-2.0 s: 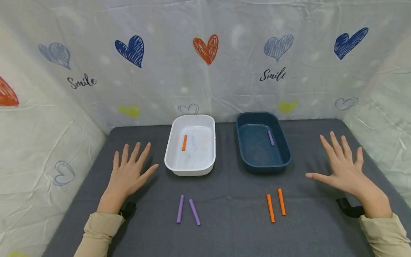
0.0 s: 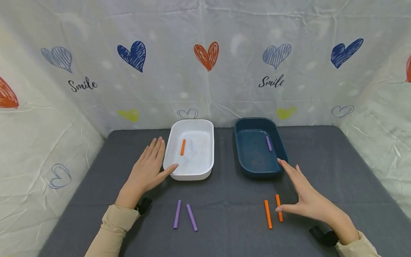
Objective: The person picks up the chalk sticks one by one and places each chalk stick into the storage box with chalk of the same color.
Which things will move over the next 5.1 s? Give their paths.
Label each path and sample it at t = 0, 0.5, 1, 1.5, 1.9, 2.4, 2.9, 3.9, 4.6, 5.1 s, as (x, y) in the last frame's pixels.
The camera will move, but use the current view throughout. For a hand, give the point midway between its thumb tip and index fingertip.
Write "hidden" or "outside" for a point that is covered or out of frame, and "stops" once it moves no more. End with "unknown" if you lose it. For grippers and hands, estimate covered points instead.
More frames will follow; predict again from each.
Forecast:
orange chalk stick: (268, 214) (268, 214) (268, 214) (268, 214) (268, 212) (262, 208) (256, 206) (243, 196) (232, 186) (224, 178)
right hand: (263, 182) (258, 192) (253, 203) (250, 209) (250, 206) (244, 203) (239, 201) (227, 190) (216, 182) (208, 175)

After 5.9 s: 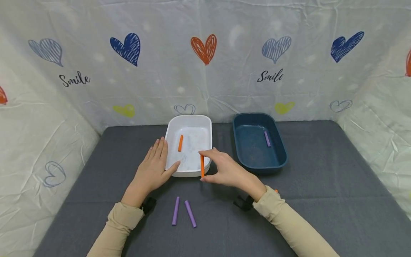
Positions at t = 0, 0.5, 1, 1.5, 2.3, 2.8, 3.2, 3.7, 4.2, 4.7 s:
orange chalk stick: (202, 166) (195, 158) (194, 148) (193, 144) (193, 137) (195, 135) hidden hidden hidden hidden
right hand: (188, 164) (183, 156) (182, 147) (180, 142) (180, 135) (180, 136) (181, 133) (178, 134) (179, 140) (178, 143)

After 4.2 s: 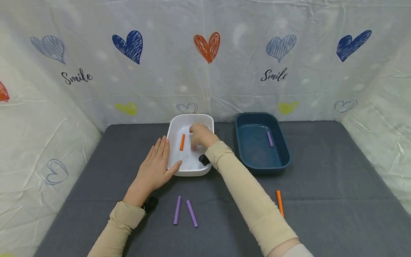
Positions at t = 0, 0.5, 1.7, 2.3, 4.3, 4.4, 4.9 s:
right hand: (180, 139) (180, 142) (176, 138) (177, 138) (240, 153) (244, 154) (258, 170)

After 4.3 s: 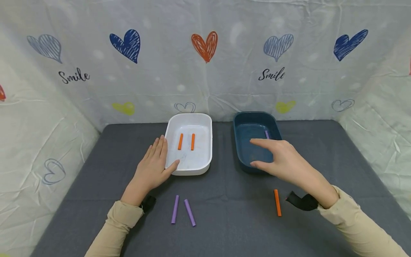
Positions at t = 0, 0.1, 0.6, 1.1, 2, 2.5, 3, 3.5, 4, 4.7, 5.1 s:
orange chalk stick: (277, 203) (277, 203) (277, 203) (277, 203) (277, 202) (277, 202) (277, 202) (275, 199) (272, 194) (264, 181) (258, 175)
right hand: (237, 152) (242, 154) (256, 169) (259, 187) (258, 202) (258, 201) (258, 200) (257, 197) (254, 191) (247, 180) (242, 175)

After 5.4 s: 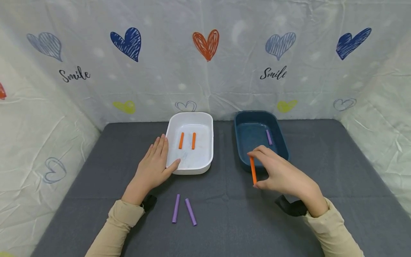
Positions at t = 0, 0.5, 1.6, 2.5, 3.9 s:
orange chalk stick: (253, 171) (241, 164) (221, 150) (206, 140) hidden
right hand: (236, 169) (225, 163) (206, 150) (191, 140) (188, 132)

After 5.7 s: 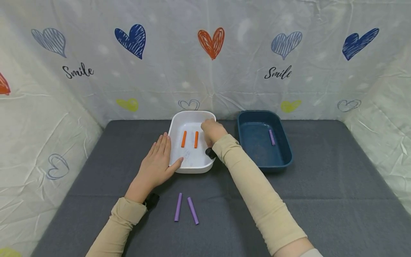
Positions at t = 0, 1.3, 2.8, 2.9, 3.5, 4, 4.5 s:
right hand: (197, 138) (191, 128) (207, 144) (209, 145) (237, 145) (260, 145) (267, 152)

